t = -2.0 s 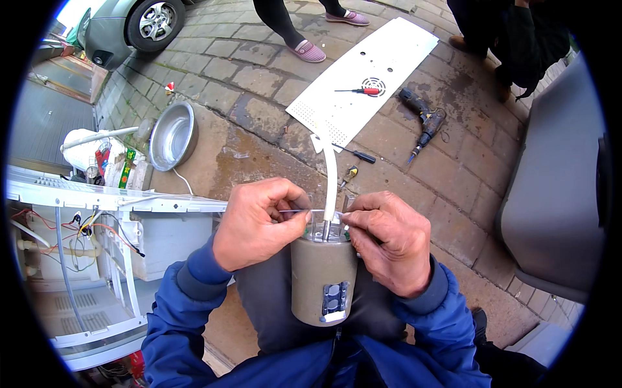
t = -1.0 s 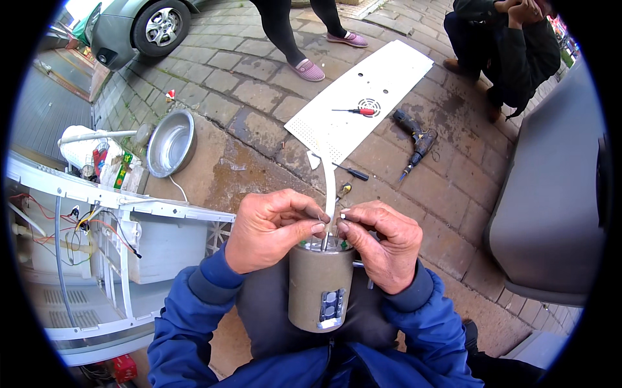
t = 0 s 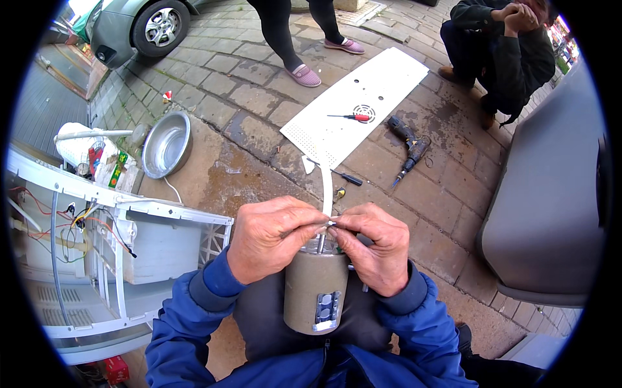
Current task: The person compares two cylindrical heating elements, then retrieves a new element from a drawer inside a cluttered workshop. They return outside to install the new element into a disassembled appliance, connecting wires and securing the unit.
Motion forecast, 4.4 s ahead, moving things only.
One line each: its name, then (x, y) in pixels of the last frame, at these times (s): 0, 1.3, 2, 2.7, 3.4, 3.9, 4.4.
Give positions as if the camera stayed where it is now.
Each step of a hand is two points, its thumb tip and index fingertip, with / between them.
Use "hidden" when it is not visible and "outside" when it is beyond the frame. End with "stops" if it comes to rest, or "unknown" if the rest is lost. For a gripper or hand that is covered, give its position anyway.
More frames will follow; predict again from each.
foam-wrapped cylindrical heating tank with white hose: (316, 288) (316, 288) (317, 290) (320, 292) (322, 298) stops
white zip tie: (330, 223) (349, 232) (336, 235) (339, 238) (334, 245) (338, 247) (346, 248)
left hand: (316, 227)/(322, 214) (301, 229)/(302, 209) (324, 234)/(334, 228) (326, 241)/(328, 233) (327, 256)/(338, 240) (330, 246)/(338, 243) (338, 251)/(344, 242)
right hand: (335, 232)/(336, 219) (379, 229)/(379, 233) (350, 244)/(358, 218) (354, 246)/(349, 245) (347, 253)/(340, 252) (357, 254)/(349, 254) (360, 255)/(354, 256)

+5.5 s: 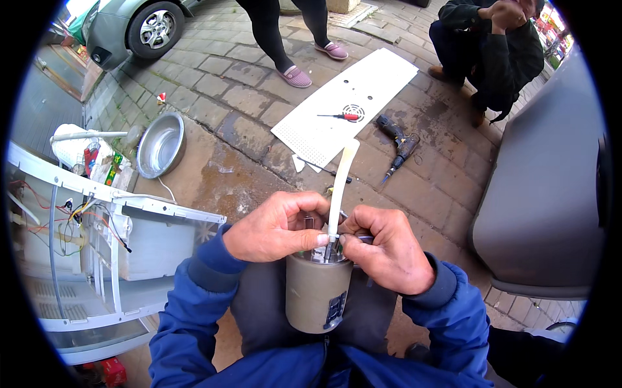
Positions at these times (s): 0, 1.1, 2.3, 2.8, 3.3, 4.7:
foam-wrapped cylindrical heating tank with white hose: (318, 289) (311, 264) (306, 270) (288, 283) (281, 290) (246, 146)
white zip tie: (336, 237) (330, 224) (316, 209) (303, 238) (285, 248) hidden
left hand: (326, 244)/(338, 222) (320, 229)/(328, 206) (294, 207)/(307, 188) (283, 241)/(285, 226) (271, 247)/(272, 234) (224, 179)/(239, 181)
right hand: (344, 240)/(342, 238) (338, 227)/(340, 226) (333, 209)/(324, 212) (303, 243)/(302, 237) (293, 258)/(296, 252) (240, 211)/(266, 121)

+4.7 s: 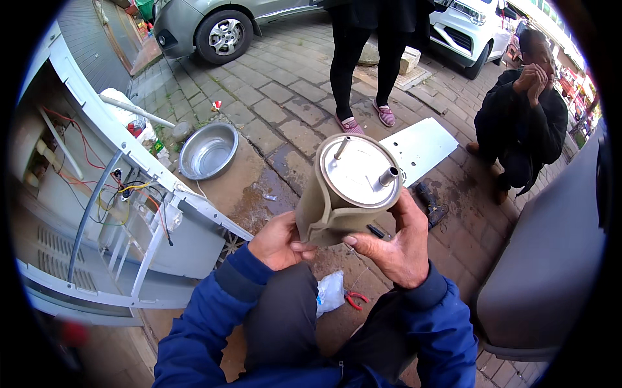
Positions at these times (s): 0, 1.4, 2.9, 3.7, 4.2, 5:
foam-wrapped cylindrical heating tank with white hose: (345, 191) (276, 156) (177, 135) (156, 129) (145, 147) (124, 211)
left hand: (305, 210)/(320, 216) (257, 222)/(270, 204) (138, 243)/(136, 231) (154, 241)/(152, 227) (157, 245)/(144, 214) (152, 260)/(149, 215)
right hand: (343, 243)/(375, 179) (285, 172)/(296, 160) (187, 167)/(190, 115) (150, 159)/(162, 127) (144, 164)/(154, 142) (139, 222)/(138, 176)

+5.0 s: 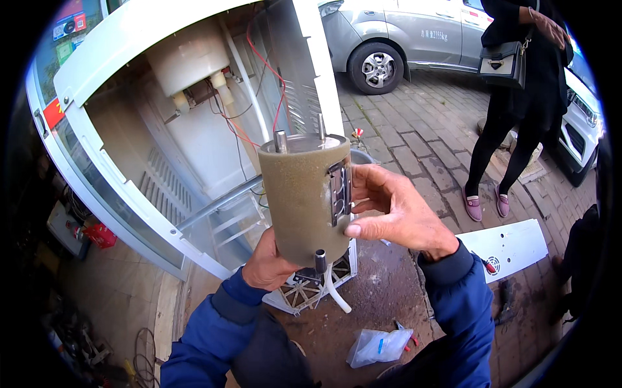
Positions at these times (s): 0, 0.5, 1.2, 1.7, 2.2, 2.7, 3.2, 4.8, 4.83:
foam-wrapped cylindrical heating tank with white hose: (307, 202) (310, 217) (261, 247) (245, 265) (229, 207) (223, 187) (229, 185) (267, 159) (266, 159)
white zip tie: hidden hidden (274, 315) (257, 328) (245, 257) (254, 235) (248, 217) hidden hidden
left hand: (311, 261)/(321, 216) (290, 257)/(292, 207) (255, 257)/(265, 236) (227, 271)/(240, 258) (217, 205)/(224, 198) (218, 195)/(216, 185) (214, 185)/(230, 180) (250, 148)/(252, 139) (249, 148)/(251, 140)
right hand: (346, 226)/(339, 178) (329, 250)/(328, 197) (277, 252)/(288, 249) (295, 234)/(299, 223) (300, 222)/(301, 217) (301, 251)/(304, 245) (294, 230)/(300, 229) (300, 216)/(299, 210) (300, 215)/(299, 208)

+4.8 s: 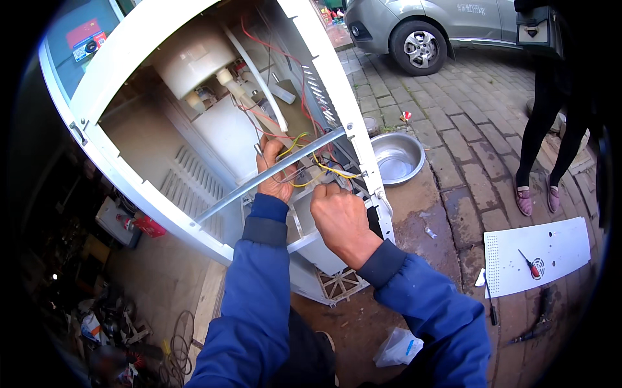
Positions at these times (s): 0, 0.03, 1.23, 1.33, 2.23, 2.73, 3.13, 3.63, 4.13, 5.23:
foam-wrapped cylindrical heating tank with white hose: (294, 150) (294, 150) (294, 125) (298, 129) (303, 134) (304, 133) (302, 132) (304, 135) (299, 136) (292, 139)
left hand: (276, 141)/(278, 131) (275, 141)/(278, 132) (294, 141)/(293, 126) (296, 144)/(295, 131) (300, 150)/(299, 139) (296, 150)/(298, 140) (297, 151)/(299, 142) (295, 152)/(294, 142) (294, 152)/(294, 141) (305, 152)/(281, 135)
right hand: (329, 209)/(327, 202) (329, 208)/(327, 201) (346, 213)/(347, 206) (351, 213)/(353, 206) (358, 204)/(363, 201) (341, 215)/(337, 197) (328, 201)/(334, 180) (333, 201)/(329, 183) (343, 191)/(339, 172) (321, 212)/(321, 199)

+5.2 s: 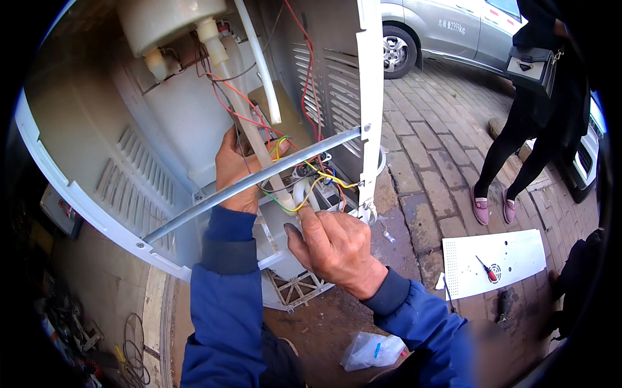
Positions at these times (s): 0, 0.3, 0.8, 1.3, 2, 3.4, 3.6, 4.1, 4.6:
foam-wrapped cylindrical heating tank with white hose: (270, 128) (275, 125) (275, 125) (274, 124) (267, 111) (283, 120) stops
left hand: (287, 146)/(254, 121) (286, 148)/(255, 123) (293, 143)/(263, 117) (293, 139)/(264, 117) (282, 135)/(250, 112) (284, 143)/(271, 129) (284, 145)/(268, 130) (294, 148)/(271, 126) (291, 150)/(269, 122)
right hand: (305, 223)/(308, 208) (349, 189)/(352, 171) (362, 146)/(347, 116) (317, 134)/(308, 126) (328, 134)/(326, 125) (309, 230)/(315, 200) (306, 231)/(318, 203) (292, 231)/(313, 192) (307, 213)/(321, 192)

